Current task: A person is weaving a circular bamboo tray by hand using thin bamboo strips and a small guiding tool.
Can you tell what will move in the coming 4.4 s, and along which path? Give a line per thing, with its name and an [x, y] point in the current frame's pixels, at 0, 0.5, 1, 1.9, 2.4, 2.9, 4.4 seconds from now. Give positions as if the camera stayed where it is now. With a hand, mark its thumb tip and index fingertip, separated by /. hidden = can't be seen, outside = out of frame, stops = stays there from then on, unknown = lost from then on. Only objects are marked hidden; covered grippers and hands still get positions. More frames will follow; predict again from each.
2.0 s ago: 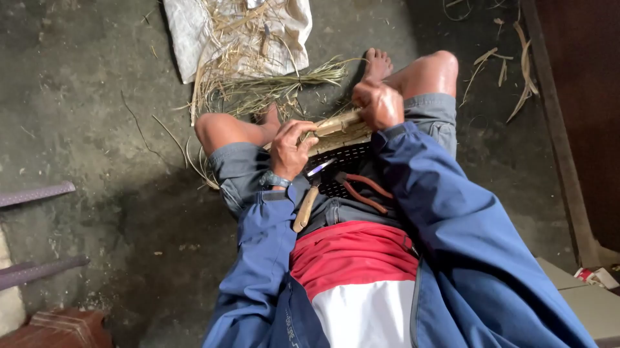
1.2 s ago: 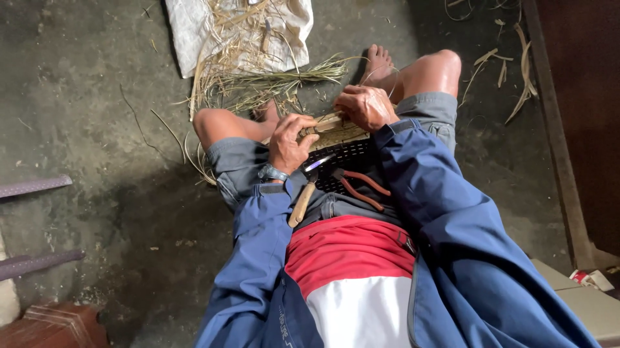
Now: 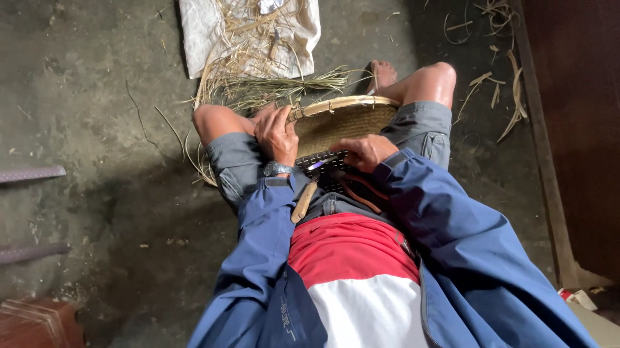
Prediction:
round woven bamboo tray: [341, 119] [335, 124] [324, 125] [324, 121] [314, 124] [305, 125] [300, 125]
small purple and silver guiding tool: [319, 163] [319, 163] [344, 165] [349, 134] [351, 123] [343, 117] [330, 120]
left hand: [290, 121]/[290, 107] [309, 129]/[306, 118] [294, 124]/[296, 115] [310, 116]/[320, 123] [314, 124]/[322, 129] [314, 123]/[320, 128] [307, 129]/[321, 131]
right hand: [345, 161]/[336, 147] [331, 170]/[323, 159] [334, 166]/[333, 162] [357, 144]/[348, 126] [358, 124]/[356, 120] [346, 116]/[344, 116] [341, 108]/[350, 114]

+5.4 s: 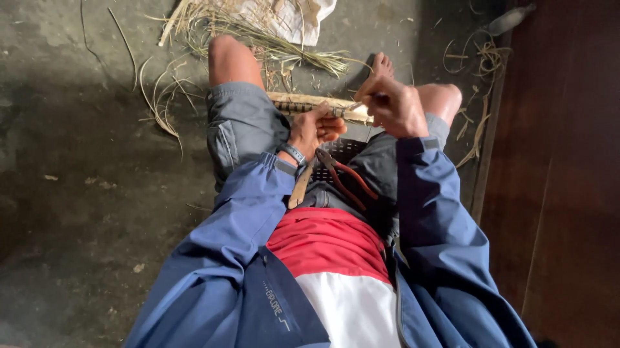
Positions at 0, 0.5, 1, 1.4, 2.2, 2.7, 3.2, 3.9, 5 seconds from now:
round woven bamboo tray: [320, 104] [316, 104] [315, 105] [319, 104] [330, 102] [338, 107] [340, 104] [351, 106] [351, 109]
small purple and silver guiding tool: [354, 105] [352, 106] [352, 112] [353, 104] [353, 110] [362, 105] [361, 117] [359, 152] [353, 154]
left hand: [327, 103]/[335, 116] [326, 104]/[336, 118] [325, 102]/[335, 115] [329, 100]/[337, 119] [342, 113]/[330, 108] [346, 120]/[343, 104] [348, 121]/[345, 106] [347, 119]/[345, 103] [345, 117]/[346, 102]
right hand: [361, 96]/[359, 94] [356, 97]/[354, 96] [355, 120]/[355, 117] [351, 82]/[364, 97] [335, 109]/[345, 102] [364, 97]/[369, 102] [368, 111]/[369, 117] [364, 149]/[367, 149] [358, 156]/[360, 154]

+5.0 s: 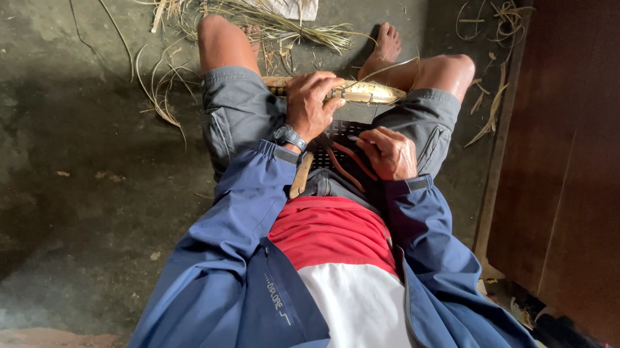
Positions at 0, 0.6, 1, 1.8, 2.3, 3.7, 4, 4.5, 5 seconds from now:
round woven bamboo tray: [345, 92] [353, 115] [359, 115] [390, 118] stops
small purple and silver guiding tool: [356, 138] [358, 159] [386, 159] stops
thin bamboo binding strip: [380, 70] [380, 70] [361, 76] [379, 83] [399, 62] [357, 83] [357, 84] [353, 76] [355, 65]
left hand: [344, 98]/[344, 82] [343, 103]/[344, 87] [344, 92]/[349, 82] [376, 94]/[379, 87] [362, 91]/[361, 90] [348, 98]/[348, 90] stops
right hand: [359, 141]/[361, 138] [366, 144]/[363, 139] [383, 76]/[378, 64] [390, 85]/[394, 89] [480, 56]/[449, 51] [366, 88]/[365, 86] [361, 90]/[364, 89] [353, 89]/[361, 90] [356, 92]/[364, 89]

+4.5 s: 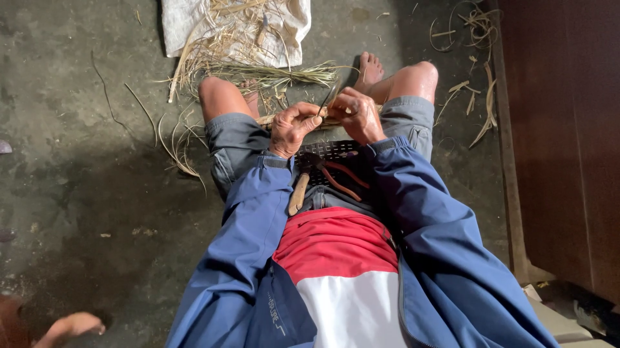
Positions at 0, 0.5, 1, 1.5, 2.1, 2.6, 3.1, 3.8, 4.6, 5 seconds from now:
round woven bamboo tray: [327, 120] [327, 120] [327, 120] [327, 120] [326, 115] [337, 111] [336, 110] [335, 108] [337, 110] [336, 115]
thin bamboo binding strip: [327, 101] [327, 92] [323, 95] [320, 92] [317, 87] [332, 97] [327, 119] [325, 121] stops
right hand: [327, 111]/[333, 110] [330, 112]/[336, 109] [328, 111]/[332, 107] [329, 110]/[331, 109] [344, 128]/[342, 127] [333, 120]/[336, 119] [328, 121]/[331, 123] [334, 118]/[336, 116] [323, 128]/[319, 127] [332, 138]/[326, 137]

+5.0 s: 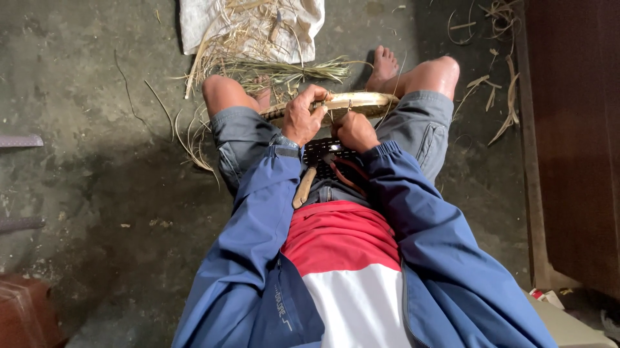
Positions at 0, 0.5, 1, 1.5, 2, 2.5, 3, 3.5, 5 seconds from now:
thin bamboo binding strip: [333, 119] [329, 124] [332, 127] [329, 129] [316, 85] [336, 98] [337, 98] [336, 99] [340, 110]
left hand: [325, 109]/[328, 97] [323, 106]/[327, 97] [325, 105]/[327, 100] [336, 115]/[328, 115] [332, 109]/[326, 112] [331, 113]/[328, 111] [332, 109]/[321, 116] [334, 110]/[322, 117] [313, 115]/[324, 102]
right hand: [339, 132]/[334, 131] [336, 138]/[340, 146] [338, 160]/[343, 163] [336, 142]/[336, 143] [339, 68]/[339, 67] [341, 87]/[335, 87] [333, 92]/[332, 87] [332, 95]/[332, 89] [344, 98]/[336, 97]

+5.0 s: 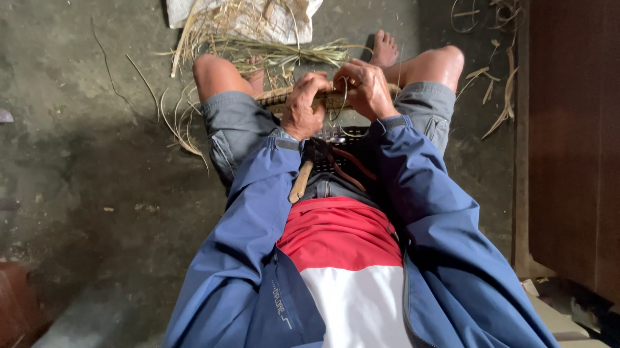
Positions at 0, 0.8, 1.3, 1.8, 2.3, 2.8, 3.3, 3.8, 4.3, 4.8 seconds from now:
thin bamboo binding strip: [344, 99] [339, 101] [340, 100] [340, 101] [338, 104] [342, 105] [339, 107] [337, 107] [333, 112] [331, 122]
left hand: [315, 103]/[328, 89] [312, 103]/[327, 89] [314, 100]/[327, 86] [319, 99]/[328, 83] [319, 119]/[327, 111] [334, 102]/[330, 111] [321, 110]/[326, 115] [330, 114]/[337, 110] [332, 109]/[337, 108] [327, 138]/[328, 139]
right hand: [349, 85]/[341, 85] [346, 86]/[341, 88] [344, 84]/[337, 86] [350, 87]/[343, 78] [337, 117]/[339, 115] [345, 111]/[345, 106] [340, 114]/[341, 108] [338, 111]/[342, 107] [337, 115]/[341, 115] [341, 108]/[336, 100]

